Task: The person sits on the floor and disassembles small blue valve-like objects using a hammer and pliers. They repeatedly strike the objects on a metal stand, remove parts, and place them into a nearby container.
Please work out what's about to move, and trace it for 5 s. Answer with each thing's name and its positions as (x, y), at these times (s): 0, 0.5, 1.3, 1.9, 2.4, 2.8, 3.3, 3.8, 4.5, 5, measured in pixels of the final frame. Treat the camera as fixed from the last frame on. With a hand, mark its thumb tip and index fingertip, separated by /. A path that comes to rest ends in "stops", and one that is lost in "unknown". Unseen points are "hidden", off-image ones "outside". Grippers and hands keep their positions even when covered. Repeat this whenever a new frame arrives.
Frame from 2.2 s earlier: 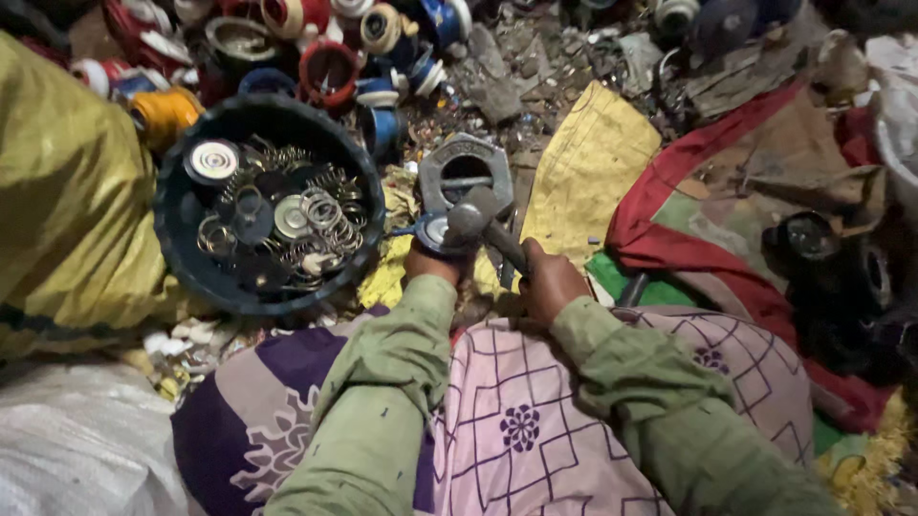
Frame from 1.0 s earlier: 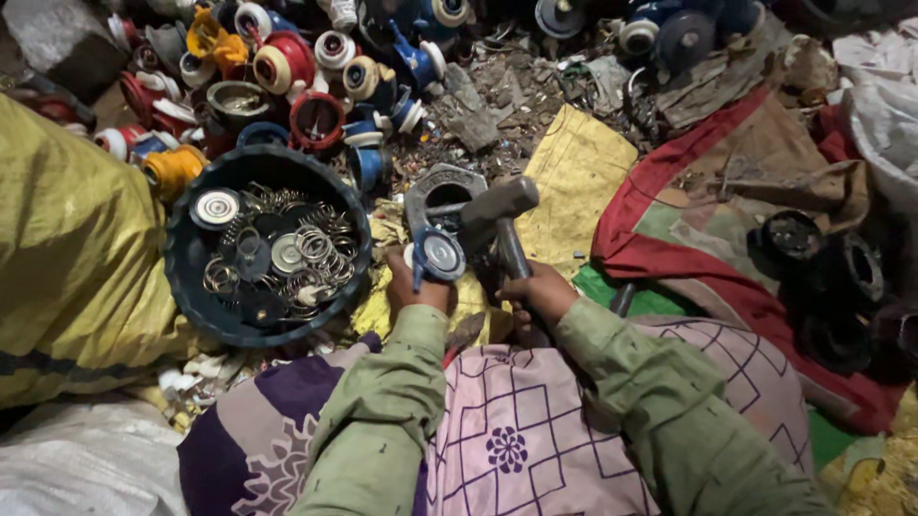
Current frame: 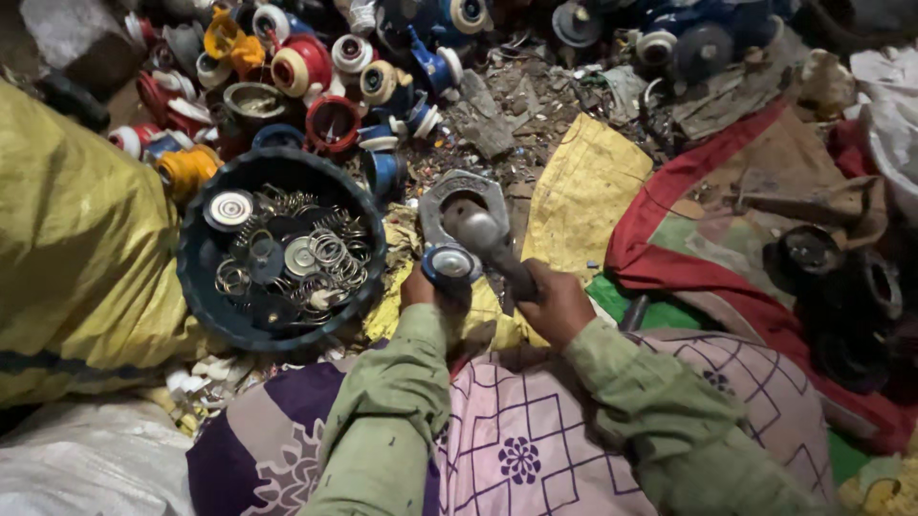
metal hammer: (495, 249) (485, 244) (543, 205) (527, 220) (539, 208) (470, 256) (509, 227) (526, 213) (484, 240) (483, 227)
left hand: (439, 254)/(437, 265) (456, 268)/(433, 269) (460, 275)/(438, 275) (464, 281)/(425, 255) (461, 282)/(426, 261) (458, 279)/(426, 267) (458, 272)/(427, 266) (455, 274)/(423, 267) (456, 273)/(425, 264) (448, 274)/(419, 264)
right hand: (517, 300)/(519, 274) (516, 290)/(521, 274) (535, 272)/(547, 261) (527, 286)/(534, 274) (535, 279)/(544, 267) (511, 299)/(508, 266) (523, 274)/(527, 253) (531, 272)/(538, 253) (519, 290)/(518, 264) (504, 282)/(513, 259)

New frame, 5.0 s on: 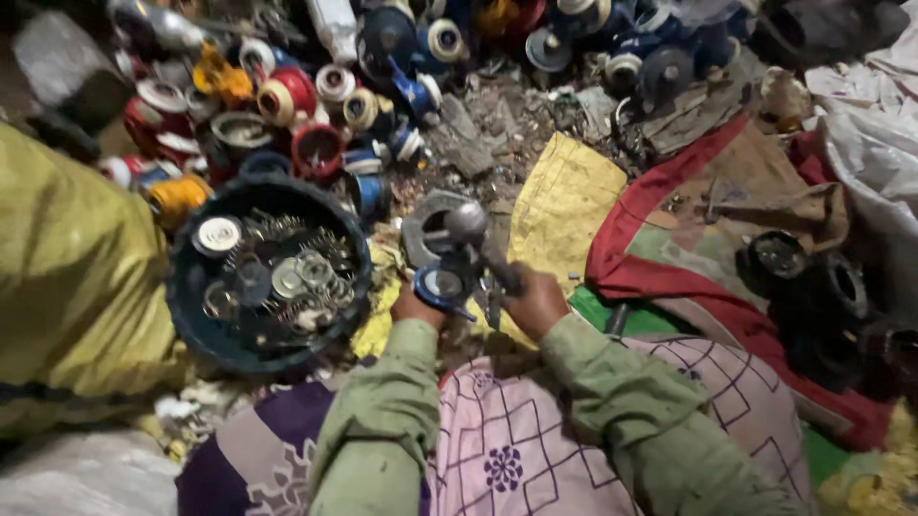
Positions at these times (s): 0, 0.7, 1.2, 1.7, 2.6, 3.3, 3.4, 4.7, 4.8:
metal hammer: (478, 244) (505, 240) (467, 257) (500, 240) stops
blue gas regulator valve: (442, 288) (442, 285) (438, 286) (443, 281) (455, 283) (424, 281) (419, 277) (417, 270) (430, 276)
black rubber disc with silver plate: (445, 284) (443, 279) (441, 280) (446, 276) (457, 278) (427, 274) (422, 272) (418, 263) (432, 268)
left hand: (443, 290)/(414, 282) (452, 296)/(419, 283) (449, 293)/(415, 279) (448, 308)/(409, 272) (468, 308)/(439, 292) (435, 309)/(396, 298) (432, 310)/(394, 296) (437, 301)/(399, 288) (443, 300)/(405, 289)
right hand: (499, 297)/(507, 274) (515, 301)/(523, 273) (503, 305)/(500, 287) (519, 300)/(528, 287) stops

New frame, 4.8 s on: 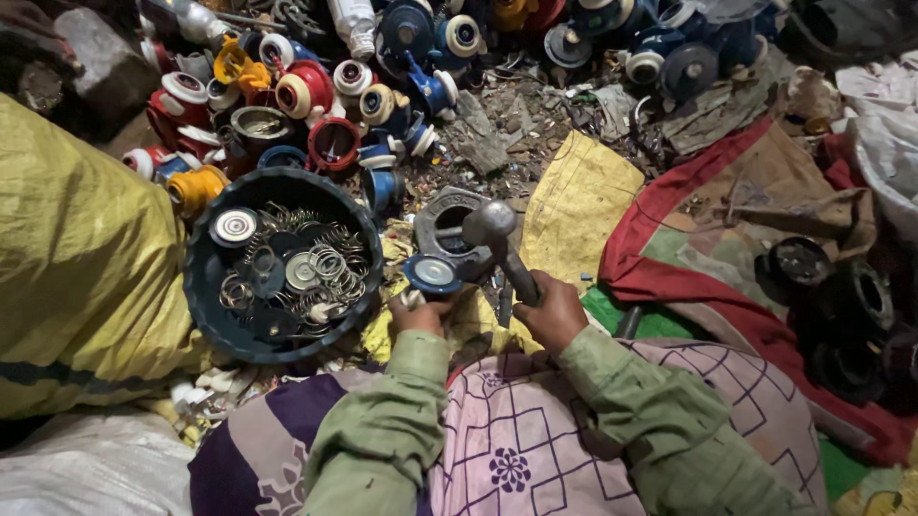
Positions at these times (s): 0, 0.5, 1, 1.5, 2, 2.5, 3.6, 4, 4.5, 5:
metal hammer: (501, 241) (493, 246) (476, 246) (478, 240) (494, 237) (471, 263) (464, 275) (515, 234) (479, 260) (464, 279)
black rubber disc with silver plate: (433, 271) (427, 276) (434, 270) (430, 269) (432, 280) (445, 281) (444, 279) (443, 278) (446, 279) (455, 281)
left hand: (444, 303)/(406, 292) (447, 300)/(427, 292) (453, 290)/(416, 266) (452, 296)/(423, 283) (449, 309)/(416, 292) (446, 296)/(416, 286) (460, 298)/(421, 293) (455, 311)/(420, 292) (460, 297)/(433, 294) (437, 301)/(422, 299)
right hand: (516, 309)/(525, 294) (514, 310)/(521, 292) (505, 298)/(512, 277) (504, 299)/(513, 284) (508, 305)/(513, 280) (497, 315)/(498, 289) (496, 318)/(500, 299) (523, 297)/(532, 282) (510, 316)/(510, 296) (514, 325)/(510, 304)

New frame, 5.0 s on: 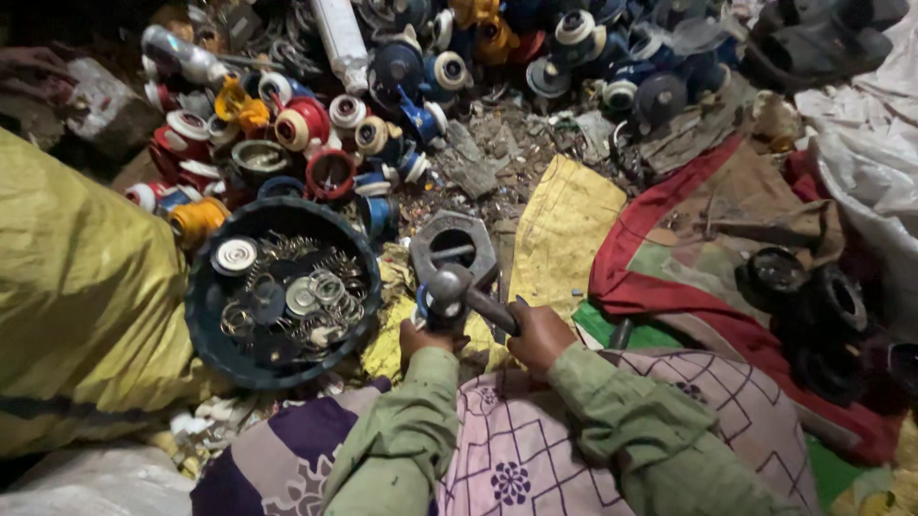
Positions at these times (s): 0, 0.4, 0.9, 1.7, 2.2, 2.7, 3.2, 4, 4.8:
metal hammer: (462, 294) (512, 247) (495, 266) (497, 254) (482, 262) (469, 270) (470, 285) (450, 288) (507, 253)
blue gas regulator valve: (435, 308) (458, 302) (449, 304) (445, 301) (440, 305) (442, 304) (437, 305) (429, 308) (438, 297)
left hand: (436, 318)/(421, 316) (450, 319)/(423, 303) (451, 329)/(432, 298) (459, 324)/(443, 304) (445, 325)/(438, 314) (452, 334)/(444, 329) (458, 336)/(448, 331) (451, 331)/(441, 317) (455, 324)/(425, 309)
right hand: (512, 338)/(507, 317) (530, 307)/(533, 288) (520, 318)/(524, 306) (521, 316)/(525, 299) (513, 319)/(517, 302) (499, 322)/(500, 310) (501, 334)/(507, 312) (495, 329)/(494, 308) (520, 316)/(524, 306)

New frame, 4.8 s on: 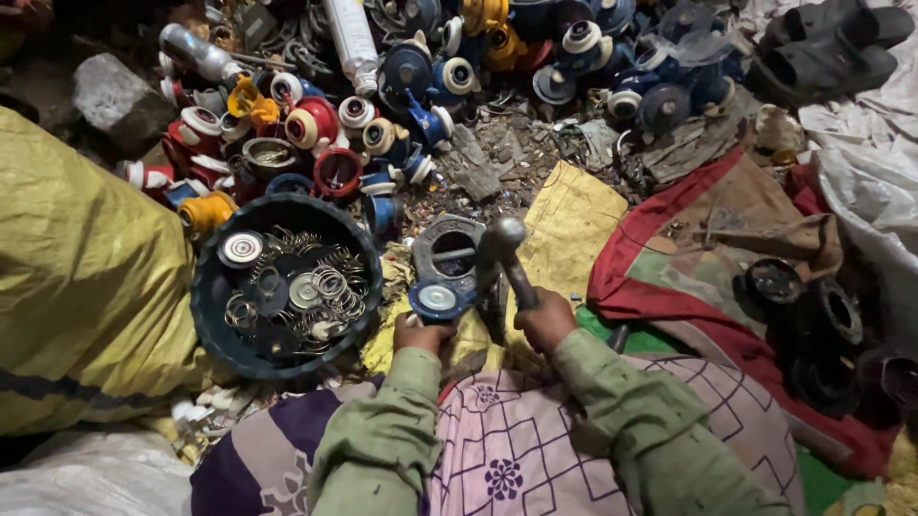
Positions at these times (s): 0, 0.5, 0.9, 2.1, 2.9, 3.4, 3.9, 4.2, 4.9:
metal hammer: (503, 258) (509, 268) (509, 267) (458, 275) stops
blue gas regulator valve: (436, 301) (437, 311) (445, 310) (453, 342) (450, 342) (446, 349) (450, 339) stops
black rubber disc with silver plate: (436, 297) (437, 306) (448, 305) (473, 347) (465, 338) (462, 348) (468, 330) (470, 329) (472, 339)
left hand: (452, 327)/(423, 312) (470, 334)/(424, 315) (457, 325)/(422, 314) (434, 316)/(453, 314) (427, 314)/(443, 309) (421, 326)/(439, 325) (431, 324)/(445, 321) stops
right hand: (517, 320)/(521, 311) (524, 322)/(530, 311) (521, 323)/(531, 313) (462, 373)/(466, 344) (467, 351)/(470, 342) (458, 375)/(461, 359) (464, 364)/(459, 344) (461, 354)/(461, 341) (458, 367)/(469, 362)

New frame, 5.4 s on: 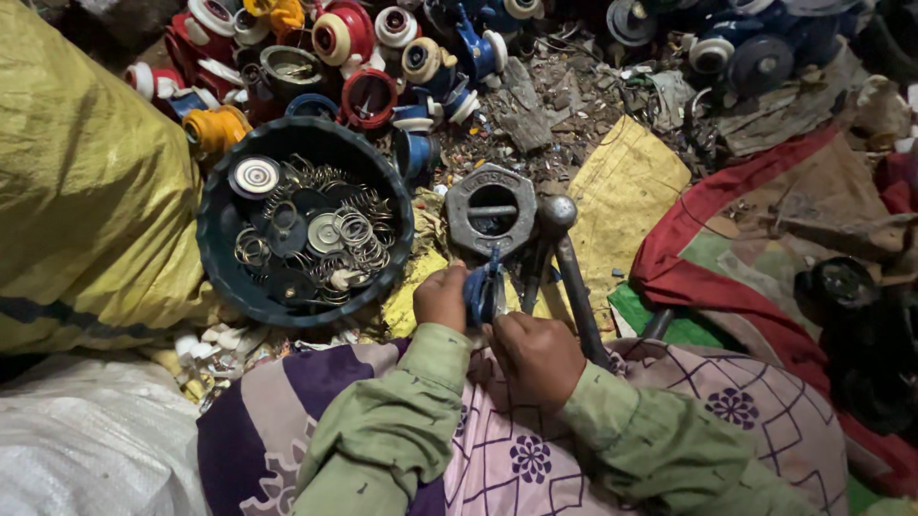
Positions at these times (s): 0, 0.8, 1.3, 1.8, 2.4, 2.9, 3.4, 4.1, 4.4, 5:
blue gas regulator valve: (480, 294) (497, 304) (496, 302) (516, 288) (473, 279) (498, 270) (507, 277) stops
black rubber disc with silver plate: (495, 294) (509, 297) (518, 294) (549, 278) (609, 253) (687, 221) (292, 238) stops
left hand: (459, 265)/(470, 277) (481, 273)/(493, 275) (481, 269)/(486, 278) (500, 266)/(499, 269) (448, 248)/(453, 257) (472, 245)/(488, 247) (474, 242)/(494, 248) (467, 230)/(513, 252) stops
right hand: (487, 338)/(502, 340) (525, 285)/(529, 234) (518, 283)/(529, 278) (541, 253)/(549, 256) (506, 324)/(506, 321) (733, 205)/(689, 194) (660, 212)/(618, 202) (554, 260)/(554, 240) (542, 272)/(546, 255) (543, 284)/(541, 266)

